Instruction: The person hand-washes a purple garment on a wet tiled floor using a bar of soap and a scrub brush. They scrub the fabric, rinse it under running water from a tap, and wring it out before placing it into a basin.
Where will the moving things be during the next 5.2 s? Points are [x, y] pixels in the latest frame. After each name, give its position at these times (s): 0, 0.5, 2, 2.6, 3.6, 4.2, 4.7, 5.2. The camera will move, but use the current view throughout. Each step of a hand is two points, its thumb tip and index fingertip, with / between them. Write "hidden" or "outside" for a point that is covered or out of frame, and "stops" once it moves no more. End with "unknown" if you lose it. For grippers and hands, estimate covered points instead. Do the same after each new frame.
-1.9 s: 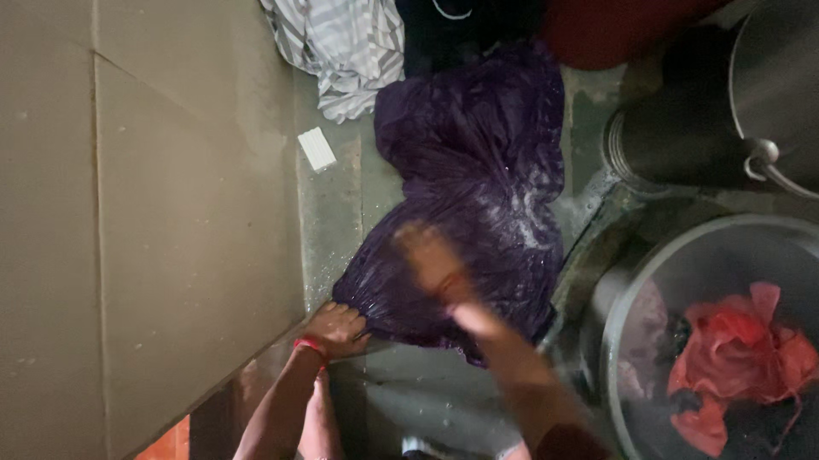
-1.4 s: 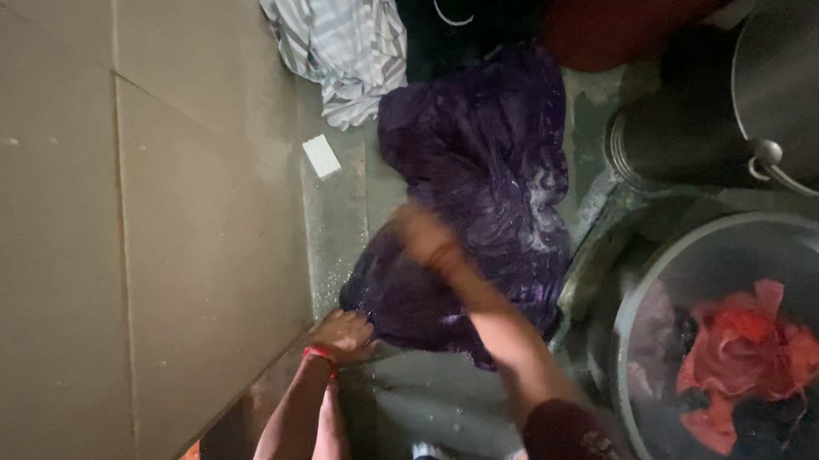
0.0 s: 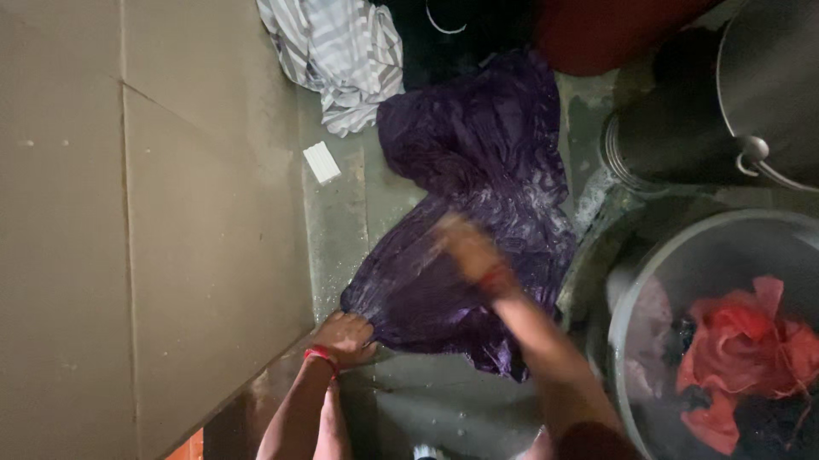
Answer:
purple garment: [476, 208] [473, 212] [491, 224] [463, 255] [467, 258] [468, 256] [480, 257] [485, 282]
worn white soap bar: [448, 224] [438, 252] [510, 309] hidden hidden [526, 222] [531, 206] [500, 193]
left hand: [374, 347]/[365, 336] [376, 346]/[366, 334] [471, 282]/[465, 260] [404, 392]/[388, 377] [432, 347]/[432, 311] [435, 311]/[439, 295] [450, 351]/[447, 327] [420, 344]/[421, 315]
right hand: [459, 249]/[441, 233] [399, 265]/[391, 245] [500, 311]/[507, 304] [509, 249]/[517, 248] [516, 232]/[520, 231] [505, 240]/[514, 213] [516, 207]/[520, 202] [485, 211]/[491, 210]

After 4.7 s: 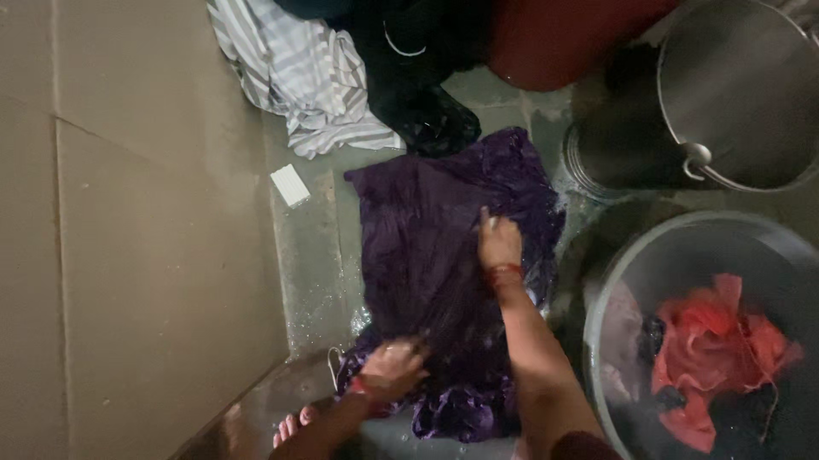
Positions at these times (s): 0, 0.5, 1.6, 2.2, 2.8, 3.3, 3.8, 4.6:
purple garment: [448, 275] [455, 300] [455, 327] [451, 320] [447, 311] [448, 326] [450, 326] [431, 297]
worn white soap bar: [493, 222] [463, 210] hidden hidden hidden [471, 312] [471, 312] [455, 305]
black scrub brush with green and white bristles: hidden hidden outside outside outside outside outside [458, 406]
left hand: [424, 373]/[420, 348] [393, 368]/[392, 338] [350, 367]/[341, 360] [352, 367]/[345, 358] [351, 365]/[342, 358] [355, 362]/[345, 354] [360, 363]/[349, 356] [347, 320]/[332, 318]
right hand: [480, 223]/[484, 218] [451, 229]/[456, 227] [445, 289]/[435, 267] [478, 268]/[472, 244] [472, 296]/[474, 269] [448, 415]/[429, 396] outside [450, 315]/[447, 295]

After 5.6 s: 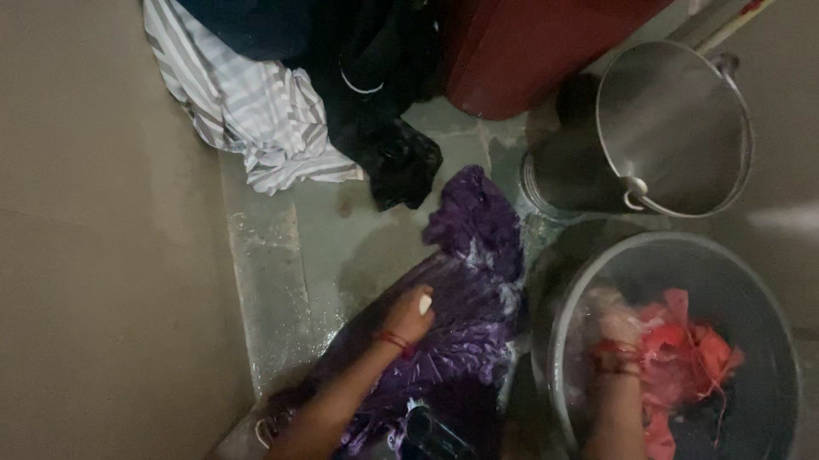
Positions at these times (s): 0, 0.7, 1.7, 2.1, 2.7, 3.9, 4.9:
purple garment: [442, 326] [438, 295] [394, 332] [402, 323] [403, 327] [374, 348] [387, 338]
worn white soap bar: hidden [400, 301] [422, 268] [465, 247] [318, 296] [370, 276] [295, 329]
left hand: [428, 304]/[427, 285] [375, 326]/[371, 308] [358, 380]/[345, 366] [362, 355]/[357, 333] [322, 390]/[317, 381] [314, 387]/[308, 383] [309, 385]/[303, 382]
right hand: [606, 302]/[603, 290] [384, 320]/[392, 290] [406, 275]/[410, 253] [433, 259]/[438, 253] [333, 292]/[342, 287] [378, 293]/[372, 284] [312, 324]/[313, 316]

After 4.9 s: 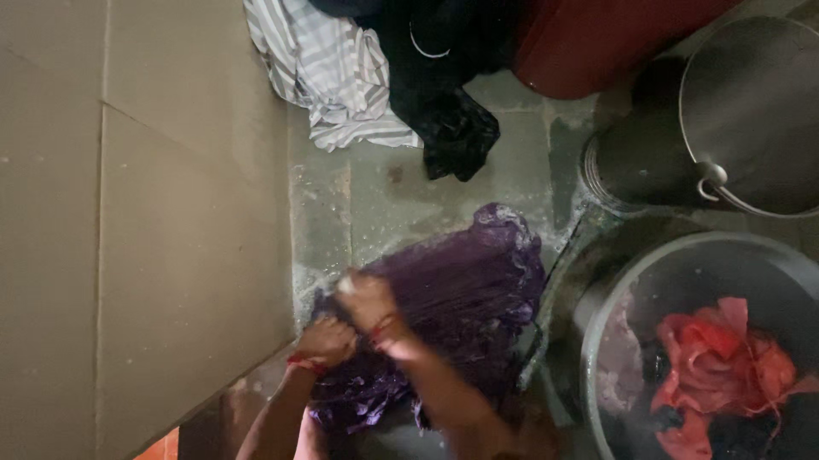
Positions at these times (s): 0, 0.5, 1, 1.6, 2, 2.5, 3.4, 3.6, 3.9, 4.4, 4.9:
purple garment: [429, 307] [425, 310] [450, 319] [442, 322] [443, 316] [430, 333] [419, 333] [413, 332] [410, 338] [404, 364] [424, 341]
worn white soap bar: [346, 285] [508, 245] [458, 283] [392, 331] [503, 233] [542, 216] [509, 222] [428, 208] [306, 186] stops
left hand: [353, 340]/[347, 337] [368, 297]/[355, 286] [417, 350]/[419, 337] [374, 370]/[365, 369] [420, 346]/[418, 328] [361, 361]/[351, 354] [368, 349]/[360, 340] [369, 348]/[360, 339] [367, 350]/[356, 336] [437, 322]/[454, 306] [431, 323]/[434, 273]
right hand: [361, 283]/[362, 275] [491, 248]/[496, 236] [444, 286]/[443, 278] [440, 274]/[437, 264] [488, 242]/[492, 229] [503, 227]/[515, 217] [504, 232]/[507, 222] [438, 206]/[447, 187] [440, 262]/[456, 236] [433, 331]/[439, 304] [431, 313]/[436, 275]

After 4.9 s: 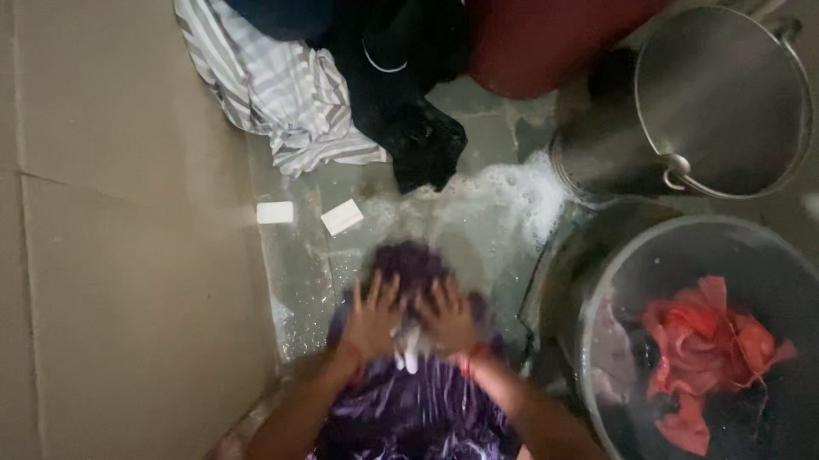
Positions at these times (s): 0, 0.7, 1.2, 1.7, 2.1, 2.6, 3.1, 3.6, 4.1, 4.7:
purple garment: [409, 358] [432, 270] [427, 277] [425, 274] [419, 300] [418, 287] [422, 266] [475, 97] [417, 239] [419, 262]
left hand: [415, 339]/[415, 288] [434, 300]/[431, 252] [410, 383]/[418, 334] [375, 393]/[384, 375] [403, 450]/[382, 431] [341, 376]/[341, 361] [326, 357]/[306, 352] [300, 8]/outside [373, 360]/[357, 335] outside/[459, 455]
right hand: [415, 328]/[417, 288] [428, 298]/[435, 258] [422, 372]/[424, 332] [457, 395]/[452, 380] outside/[450, 458] [443, 426]/[449, 404] [506, 373]/[504, 364] [814, 60]/[793, 41] [513, 367]/[501, 360] [614, 364]/[598, 336]

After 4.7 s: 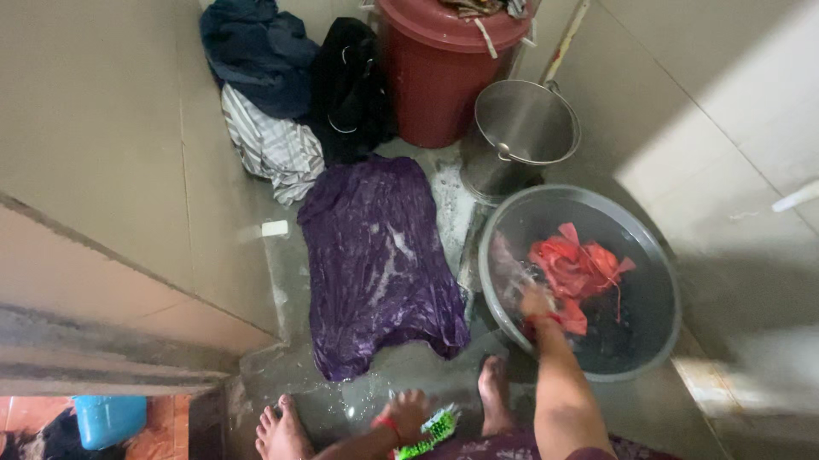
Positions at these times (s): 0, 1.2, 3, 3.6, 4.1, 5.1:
purple garment: [380, 262] [380, 262] [375, 251] stops
black scrub brush with green and white bristles: [427, 433] [405, 322] [434, 245] [434, 246] [388, 301] [349, 268]
left hand: [429, 438]/[433, 396] [395, 317]/[395, 304] [363, 361]/[361, 349] [372, 359]/[376, 345] [398, 370]/[402, 361] [422, 387]/[428, 373]
right hand: [522, 286]/[509, 272] [410, 302]/[426, 290] [428, 255]/[427, 244] [430, 263]/[433, 242] [392, 334]/[386, 308] [353, 268]/[346, 257]

